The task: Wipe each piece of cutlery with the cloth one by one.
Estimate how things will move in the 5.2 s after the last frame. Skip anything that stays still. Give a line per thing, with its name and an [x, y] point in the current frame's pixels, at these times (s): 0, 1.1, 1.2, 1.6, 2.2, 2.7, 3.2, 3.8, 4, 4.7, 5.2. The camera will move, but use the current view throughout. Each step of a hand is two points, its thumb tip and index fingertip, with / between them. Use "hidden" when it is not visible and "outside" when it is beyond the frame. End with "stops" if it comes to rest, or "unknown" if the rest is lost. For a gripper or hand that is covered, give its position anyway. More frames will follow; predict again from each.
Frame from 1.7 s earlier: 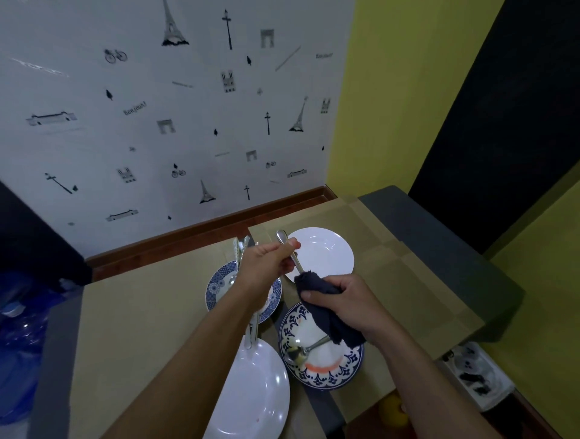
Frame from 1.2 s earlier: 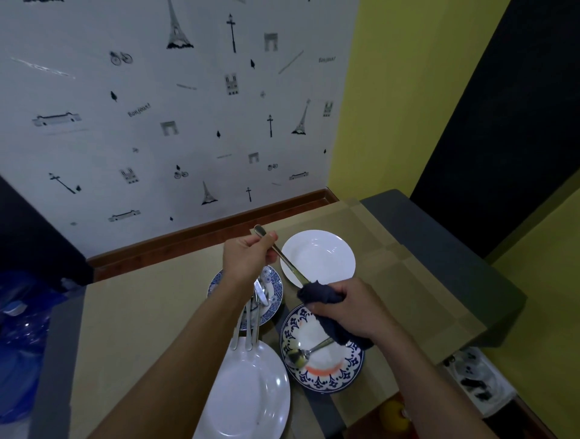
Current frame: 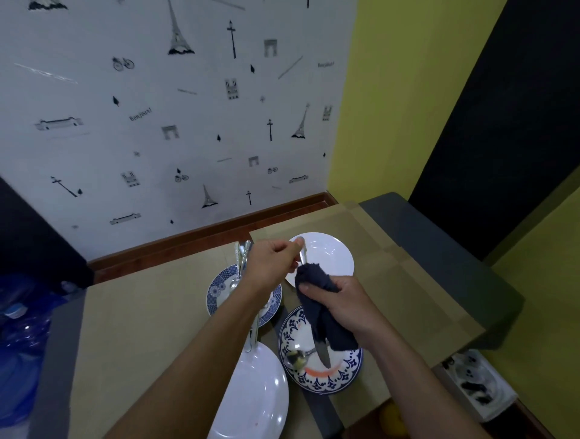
silver table knife: [314, 303] [312, 293] [313, 295] [312, 294] [298, 275] [265, 256] [241, 265] [246, 271] [247, 273] [241, 274] [241, 274]
silver spoon: [304, 355] [304, 355] [304, 355] [304, 355] [304, 355] [304, 355] [304, 355] [304, 355] [304, 355] [304, 355] [329, 345]
dark blue cloth: [322, 306] [325, 311] [327, 311] [326, 310] [315, 313] [322, 309] [320, 303] [320, 296] [323, 295] [348, 302] [365, 323]
left hand: [300, 238]/[303, 256] [309, 262]/[310, 266] [311, 263]/[313, 266] [313, 260]/[315, 263] [298, 271]/[300, 270] [263, 254]/[266, 255] [241, 261]/[246, 257] [242, 269]/[238, 262] [243, 269]/[236, 263] [301, 303]/[299, 298] [320, 344]/[319, 345]
right hand: [301, 287]/[303, 295] [306, 291]/[308, 294] [309, 290]/[310, 293] [307, 289]/[307, 290] [296, 294]/[296, 297] [302, 294]/[305, 299] [303, 287]/[305, 290] [305, 284]/[305, 288] [308, 282]/[308, 286] [337, 286]/[338, 289] [357, 309]/[356, 306]

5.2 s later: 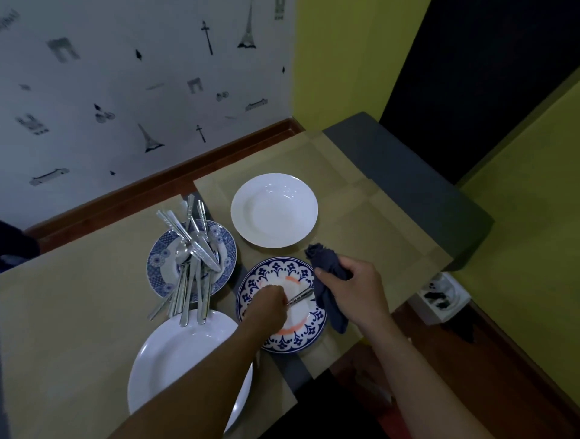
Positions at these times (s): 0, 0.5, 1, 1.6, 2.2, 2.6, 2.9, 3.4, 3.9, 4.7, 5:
silver spoon: [294, 300] [286, 282] [261, 247] [248, 246] [246, 243] [242, 238] [242, 242] [249, 269] [241, 258] [239, 255] [241, 259]
dark blue cloth: [327, 284] [322, 288] [291, 289] [277, 290] [275, 293] [266, 280] [262, 276] [260, 251] [257, 248] [268, 266] [278, 281]
left hand: [284, 301]/[284, 302] [286, 270]/[287, 278] [261, 239]/[264, 251] [247, 236]/[253, 250] [244, 231]/[251, 240] [243, 237]/[246, 237] [238, 237]/[253, 242] [243, 250]/[257, 252] [236, 238]/[250, 236] [233, 230]/[234, 227] [232, 231]/[237, 232]
right hand: [318, 269]/[316, 266] [314, 268]/[318, 276] [284, 270]/[292, 282] [256, 268]/[280, 284] [245, 273]/[268, 264] [252, 263]/[253, 265] [251, 244]/[245, 249] [257, 235]/[238, 213] [252, 233]/[240, 209] [237, 254]/[248, 269] [233, 268]/[252, 269]

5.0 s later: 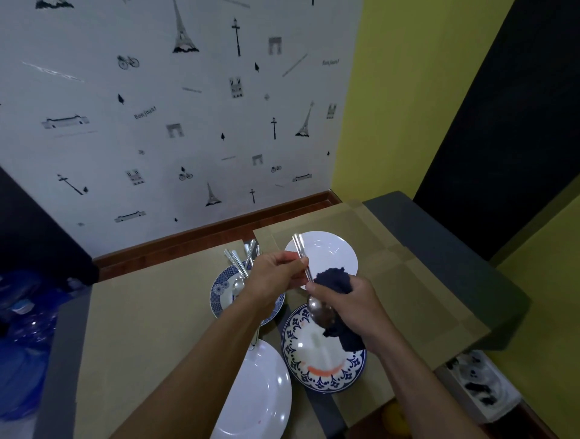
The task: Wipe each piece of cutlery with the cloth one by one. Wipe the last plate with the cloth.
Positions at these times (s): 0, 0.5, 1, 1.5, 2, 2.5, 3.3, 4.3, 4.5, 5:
silver spoon: [310, 281] [300, 267] [302, 266] [289, 264] [284, 271] [274, 283] [240, 312] [233, 298] stops
dark blue cloth: [338, 300] [319, 283] [328, 299] [313, 287] [311, 313] [315, 307] [291, 297] [314, 321] [318, 340] [315, 332]
left hand: [304, 260]/[305, 263] [294, 251]/[292, 248] [303, 254]/[299, 255] [286, 248]/[284, 252] [280, 259]/[282, 263] [268, 279]/[262, 275] [233, 307]/[234, 312] [271, 325]/[275, 325] [291, 340]/[289, 340] [294, 337]/[287, 331]
right hand: [306, 285]/[317, 290] [293, 290]/[312, 293] [308, 290]/[315, 297] [298, 292]/[302, 281] [293, 298]/[298, 290] [300, 287]/[303, 282] [274, 278]/[274, 276] [301, 299]/[300, 295] [306, 324]/[304, 315] [326, 333]/[330, 309]

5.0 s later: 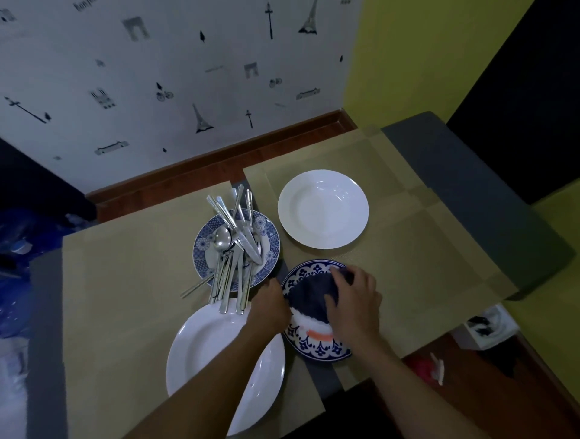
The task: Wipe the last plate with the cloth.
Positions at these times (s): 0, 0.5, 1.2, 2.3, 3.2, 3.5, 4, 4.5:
dark blue cloth: [314, 294] [318, 292] [293, 289] [300, 220] [258, 268] [293, 250] [256, 254] [275, 266]
white plate with bold navy-patterned rim: [324, 310] [331, 309] [307, 252] [288, 273] [293, 281] [270, 273] [290, 290] [283, 274]
left hand: [290, 299]/[282, 292] [294, 285]/[301, 282] [251, 230]/[255, 213] [225, 243]/[234, 218] [223, 242]/[236, 219] [206, 236]/[217, 213] [221, 243]/[237, 220] [216, 238]/[222, 211]
right hand: [326, 296]/[333, 268] [320, 304]/[326, 283] [299, 299]/[289, 286] [311, 229]/[313, 211] [257, 279]/[248, 258] [301, 265]/[304, 259] [257, 261]/[251, 236] [280, 279]/[260, 247]

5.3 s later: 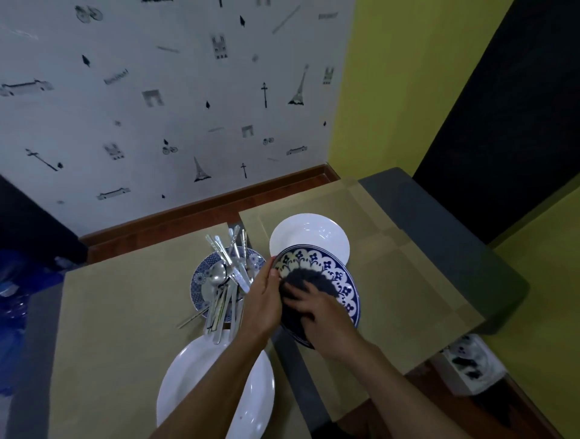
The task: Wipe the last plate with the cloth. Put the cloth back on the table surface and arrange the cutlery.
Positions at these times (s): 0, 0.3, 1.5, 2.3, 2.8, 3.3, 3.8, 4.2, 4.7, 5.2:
dark blue cloth: [303, 292] [317, 321] [313, 351] [330, 291] [336, 268] [348, 265] [393, 256] [444, 249] [456, 263] [455, 263]
white plate with bold navy-patterned rim: [314, 295] [325, 310] [331, 336] stops
left hand: [271, 267]/[276, 253] [290, 280]/[298, 270] [301, 316]/[296, 303] [312, 271]/[311, 274] [304, 259]/[322, 259] [338, 248]/[342, 252] [402, 235]/[405, 237] [455, 229]/[452, 234] [468, 248]/[468, 251] [466, 241]/[468, 231]
right hand: [306, 311]/[278, 291] [333, 329]/[310, 308] [327, 347]/[311, 335] [314, 309]/[328, 287] [344, 282]/[347, 271] [369, 264]/[370, 266] [428, 245]/[421, 242] [476, 241]/[474, 237] [488, 262]/[483, 258] [478, 254]/[484, 244]

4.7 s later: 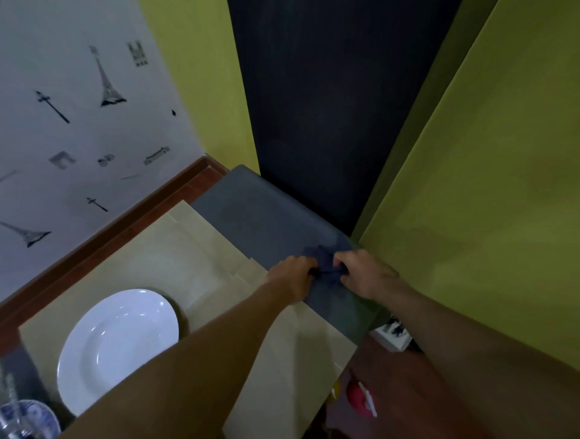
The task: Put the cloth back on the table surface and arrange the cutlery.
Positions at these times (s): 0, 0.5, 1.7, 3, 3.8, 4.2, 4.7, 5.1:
small blue floral plate with cutlery pile: [27, 424] [27, 424] [27, 424] [27, 424] outside outside outside outside
left hand: [315, 272]/[320, 269] [316, 257]/[318, 238] [309, 271]/[316, 246] outside outside outside outside outside
right hand: [343, 275]/[338, 271] [336, 262]/[342, 243] [329, 273]/[336, 254] [39, 407]/[67, 372] outside outside outside outside

